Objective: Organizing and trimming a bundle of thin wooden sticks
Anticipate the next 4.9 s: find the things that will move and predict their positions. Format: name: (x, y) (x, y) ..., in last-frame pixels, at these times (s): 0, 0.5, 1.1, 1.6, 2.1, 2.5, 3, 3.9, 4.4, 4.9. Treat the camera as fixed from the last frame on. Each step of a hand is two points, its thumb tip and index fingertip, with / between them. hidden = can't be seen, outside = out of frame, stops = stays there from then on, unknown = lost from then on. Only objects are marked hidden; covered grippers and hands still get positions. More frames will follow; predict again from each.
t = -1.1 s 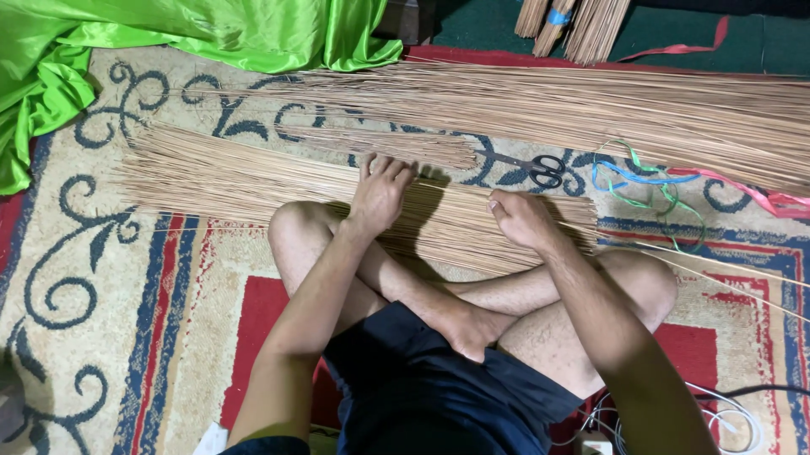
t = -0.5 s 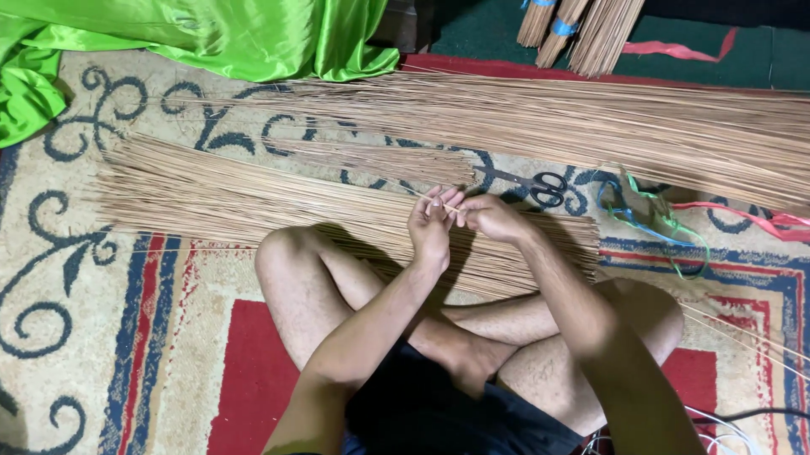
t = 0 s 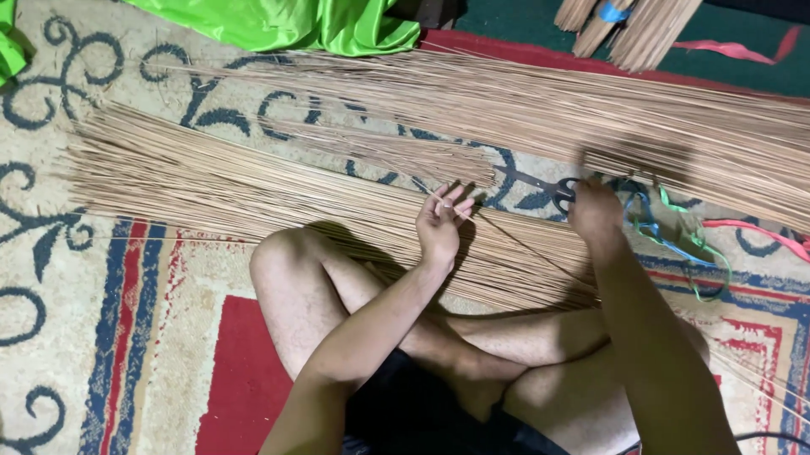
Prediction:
black-handled scissors: (549, 188) (553, 190) (485, 183) (481, 180) (486, 180) (483, 182) (489, 185) (543, 173) (550, 186) (550, 186)
single thin wooden stick: (532, 250) (528, 252) (518, 251) (518, 253) (518, 253) (520, 252) (531, 255) (534, 253) (507, 232) (577, 284)
left hand: (444, 202)/(445, 187) (456, 199)/(461, 188) (465, 205)/(474, 191) (468, 202)/(476, 189) (464, 200)/(474, 188) (464, 203)/(472, 192) (466, 206)/(474, 193) (454, 204)/(459, 192) (391, 185)/(375, 173) (460, 248)/(468, 237)
right hand: (571, 207)/(578, 196) (573, 205)/(574, 204) (499, 208)/(518, 188) (498, 202)/(514, 175) (505, 202)/(531, 179) (501, 208)/(520, 184) (508, 208)/(525, 191) (541, 199)/(541, 199) (518, 253)/(511, 252) (499, 263)/(494, 258)

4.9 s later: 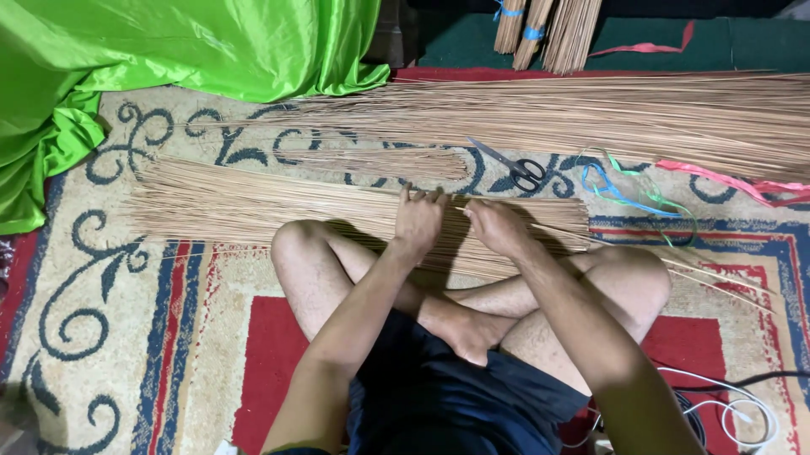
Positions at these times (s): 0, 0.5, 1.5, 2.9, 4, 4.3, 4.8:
left hand: (438, 213)/(444, 204) (438, 220)/(436, 213) (424, 217)/(430, 211) (418, 218)/(418, 210) (358, 151)/(357, 141) (358, 149)/(359, 138) (358, 144)/(356, 134)
right hand: (471, 220)/(467, 218) (487, 221)/(485, 217) (494, 220)/(491, 216) (505, 224)/(508, 214) (400, 142)/(401, 138) stops

